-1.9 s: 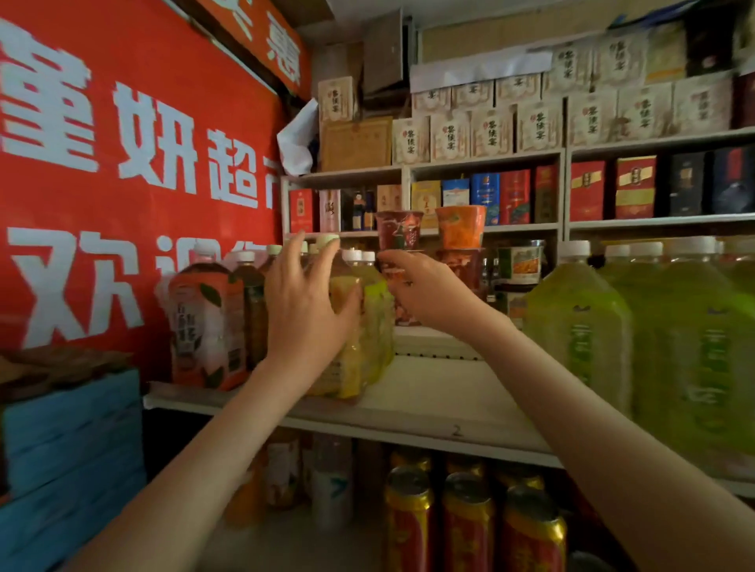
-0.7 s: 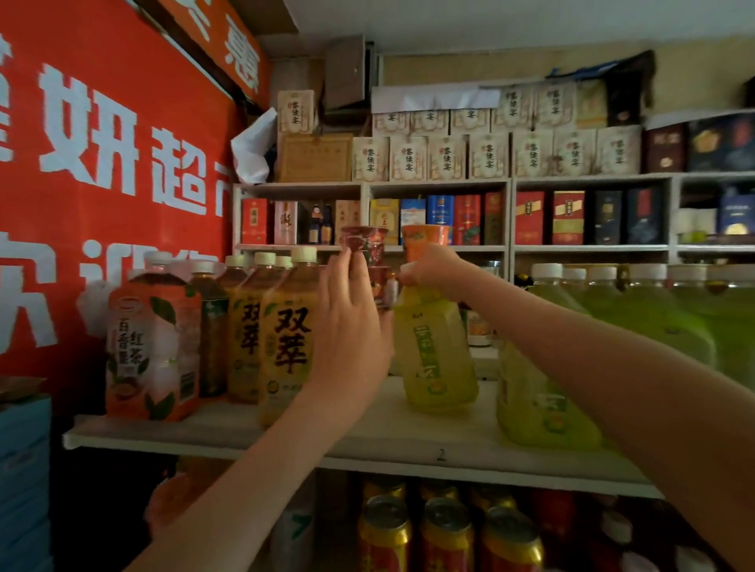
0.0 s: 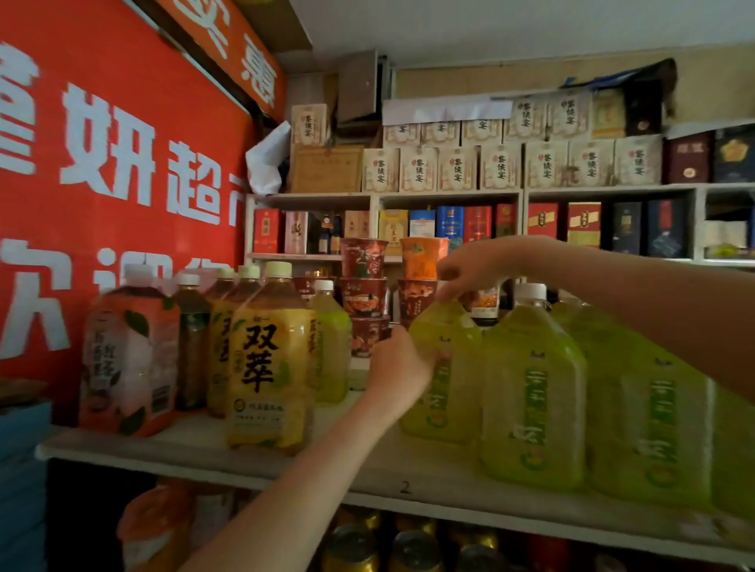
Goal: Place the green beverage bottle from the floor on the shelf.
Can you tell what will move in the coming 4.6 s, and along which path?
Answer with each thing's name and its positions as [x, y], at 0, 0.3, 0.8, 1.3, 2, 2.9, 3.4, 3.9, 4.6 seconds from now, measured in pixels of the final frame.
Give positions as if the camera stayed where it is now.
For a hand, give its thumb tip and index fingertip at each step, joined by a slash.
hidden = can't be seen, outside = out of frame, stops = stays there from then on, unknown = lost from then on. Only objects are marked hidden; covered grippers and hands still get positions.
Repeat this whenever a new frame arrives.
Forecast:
light green tea bottle: [442, 368] [467, 365] [487, 363] [482, 356] [482, 356] [482, 356] [482, 356] [482, 356] hidden
light green tea bottle: [329, 346] [329, 346] [329, 346] [329, 346] [338, 350] [427, 357] [432, 359] [445, 352] [451, 355]
left hand: [451, 346]/[427, 342] [477, 331]/[474, 351] [485, 326]/[482, 346] [312, 312]/[266, 247] [308, 318]/[263, 270] [417, 367]/[413, 316] [454, 364]/[427, 319] [460, 352]/[461, 320] [477, 348]/[476, 329]
right hand: [426, 297]/[444, 293] [466, 299]/[477, 294] [485, 278]/[500, 281] [332, 285]/[333, 270] [310, 297]/[320, 281] [407, 292]/[417, 296] [433, 301]/[425, 286] [444, 291]/[446, 284] [444, 270]/[450, 277]

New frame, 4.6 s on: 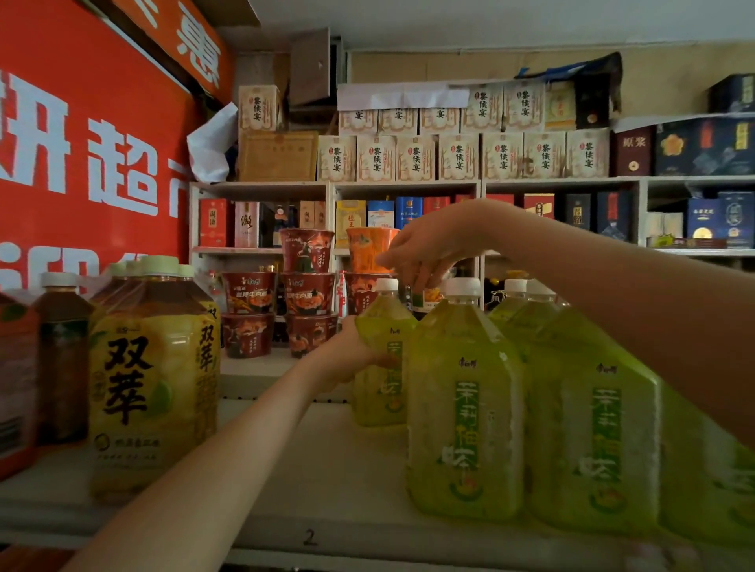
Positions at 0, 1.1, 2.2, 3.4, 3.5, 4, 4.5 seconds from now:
light green tea bottle: [383, 360] [379, 358] [381, 364] [397, 339] [398, 336] hidden hidden
left hand: [412, 351]/[410, 330] [411, 354]/[417, 367] [424, 269]/[418, 266] [431, 323]/[422, 305] [437, 324]/[425, 315] [455, 321]/[452, 328] [351, 325]/[351, 298]
right hand: [371, 262]/[384, 270] [430, 290]/[455, 273] [614, 364]/[612, 315] [545, 302]/[566, 277] [546, 302]/[567, 277] [549, 302]/[570, 279] [443, 316]/[488, 236]

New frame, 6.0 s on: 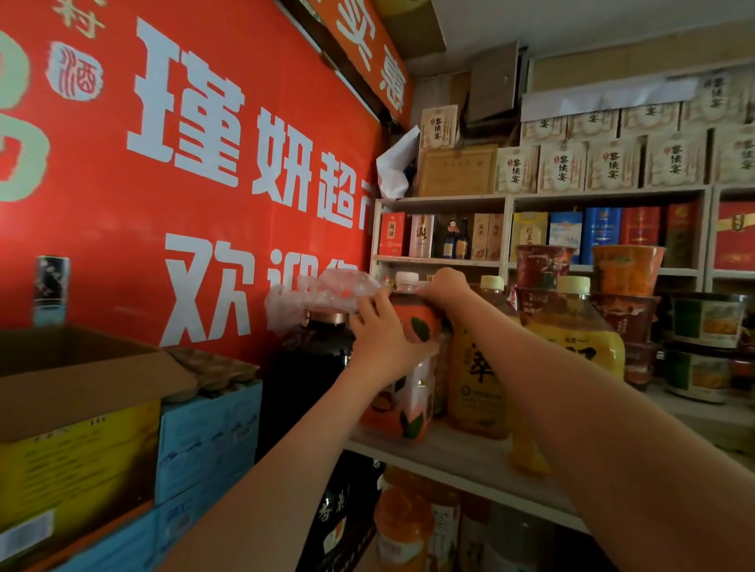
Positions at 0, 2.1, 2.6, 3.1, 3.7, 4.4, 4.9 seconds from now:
dark green-label jasmine tea bottle: [442, 360] outside hidden hidden hidden hidden hidden
left hand: [438, 336]/[385, 285] outside unknown

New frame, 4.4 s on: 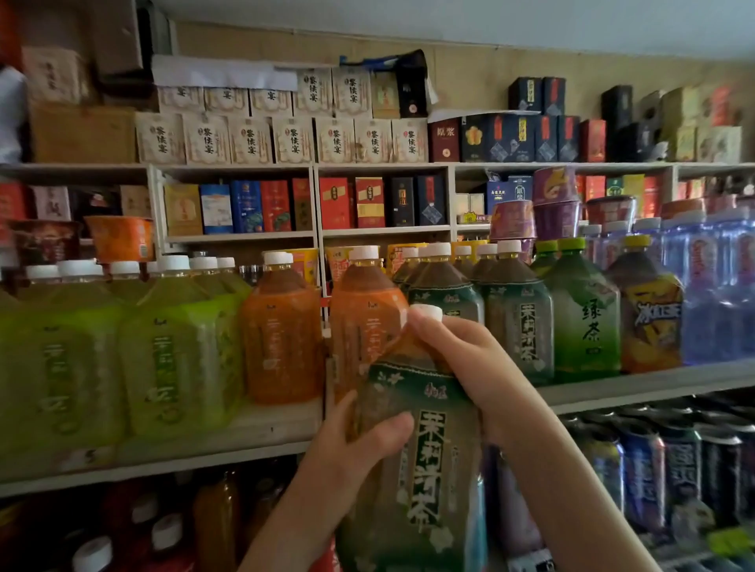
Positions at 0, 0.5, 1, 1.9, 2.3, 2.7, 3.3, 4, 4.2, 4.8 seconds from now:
dark green-label jasmine tea bottle: [415, 460] [435, 398] [413, 412] [306, 372] [263, 358] [224, 345] [171, 352] [171, 354] [161, 356] [270, 333]
orange tea bottle with white cap: [366, 321] [366, 321] [366, 321] [366, 321] [366, 321] [362, 333] [276, 335] [284, 337] [280, 339] [268, 339]
left hand: [425, 423]/[420, 388] [351, 320]/[344, 305] [331, 356]/[324, 332] [318, 370]/[296, 337] [270, 340]/[271, 334] [222, 328]/[229, 320] [171, 331]/[175, 331] [173, 334]/[183, 336] [163, 334]/[179, 335] [280, 318]/[257, 303]
right hand: [408, 312]/[393, 344] [447, 267]/[429, 296] [415, 285]/[399, 311] [286, 244]/[284, 276] [342, 245]/[370, 219] [345, 249]/[354, 271] [244, 239]/[256, 267] [271, 242]/[282, 274] [269, 243]/[283, 276] [268, 190]/[251, 221]

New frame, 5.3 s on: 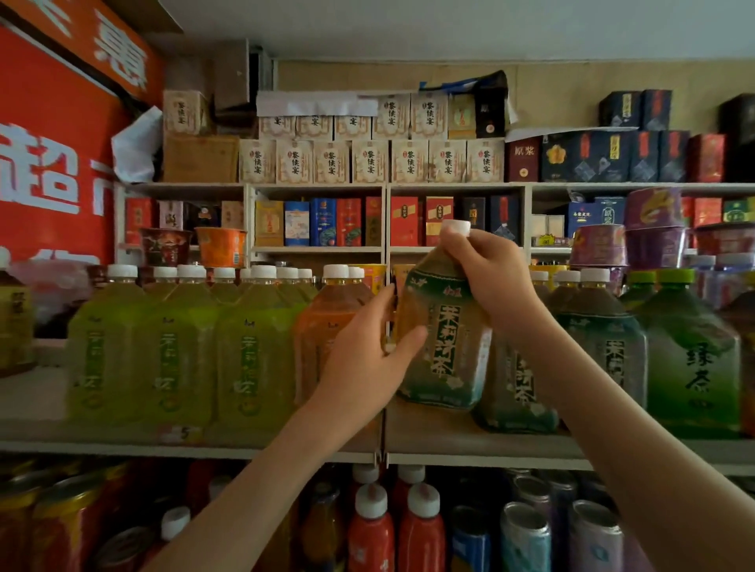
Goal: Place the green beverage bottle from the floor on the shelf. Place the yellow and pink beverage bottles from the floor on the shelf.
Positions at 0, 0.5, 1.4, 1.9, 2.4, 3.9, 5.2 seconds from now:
dark green-label jasmine tea bottle: [446, 324] [419, 356] [427, 355] [427, 355] [427, 355] [427, 355] hidden
left hand: [432, 327]/[406, 273] [389, 345]/[376, 287] [310, 371]/[298, 326] [157, 365]/[129, 306] [201, 351]/[186, 297] [372, 377]/[315, 291] outside
right hand: [445, 224]/[440, 258] [409, 270]/[407, 292] [323, 342]/[336, 287] [202, 355]/[231, 301] [218, 327]/[243, 276] [411, 283]/[446, 276] outside

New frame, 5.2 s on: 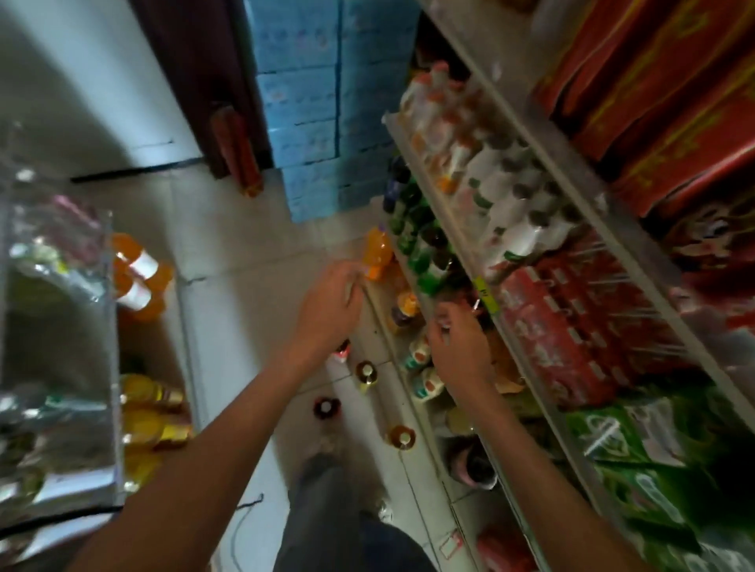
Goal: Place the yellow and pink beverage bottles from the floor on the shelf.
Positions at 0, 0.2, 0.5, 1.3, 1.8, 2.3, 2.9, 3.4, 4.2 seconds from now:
yellow-label tea bottle: hidden hidden [290, 334] [310, 352] [309, 349] [310, 355] [306, 357] [285, 296] outside
pink-label tea bottle: [341, 351] [341, 351] [341, 351] [330, 349] [338, 342] [331, 349] [335, 347] [319, 291] outside
left hand: [356, 280]/[363, 268] [315, 313]/[323, 302] [276, 329]/[282, 321] [312, 350]/[307, 337] [310, 332]/[306, 331] [317, 359]/[309, 338] [312, 355]/[297, 343] [294, 288]/[271, 283] outside
right hand: [432, 317]/[431, 307] [406, 342]/[404, 338] [373, 343]/[372, 343] [328, 342]/[333, 336] [345, 324]/[352, 325] [330, 340]/[335, 337] [336, 331]/[342, 330] [322, 271]/[324, 273] outside

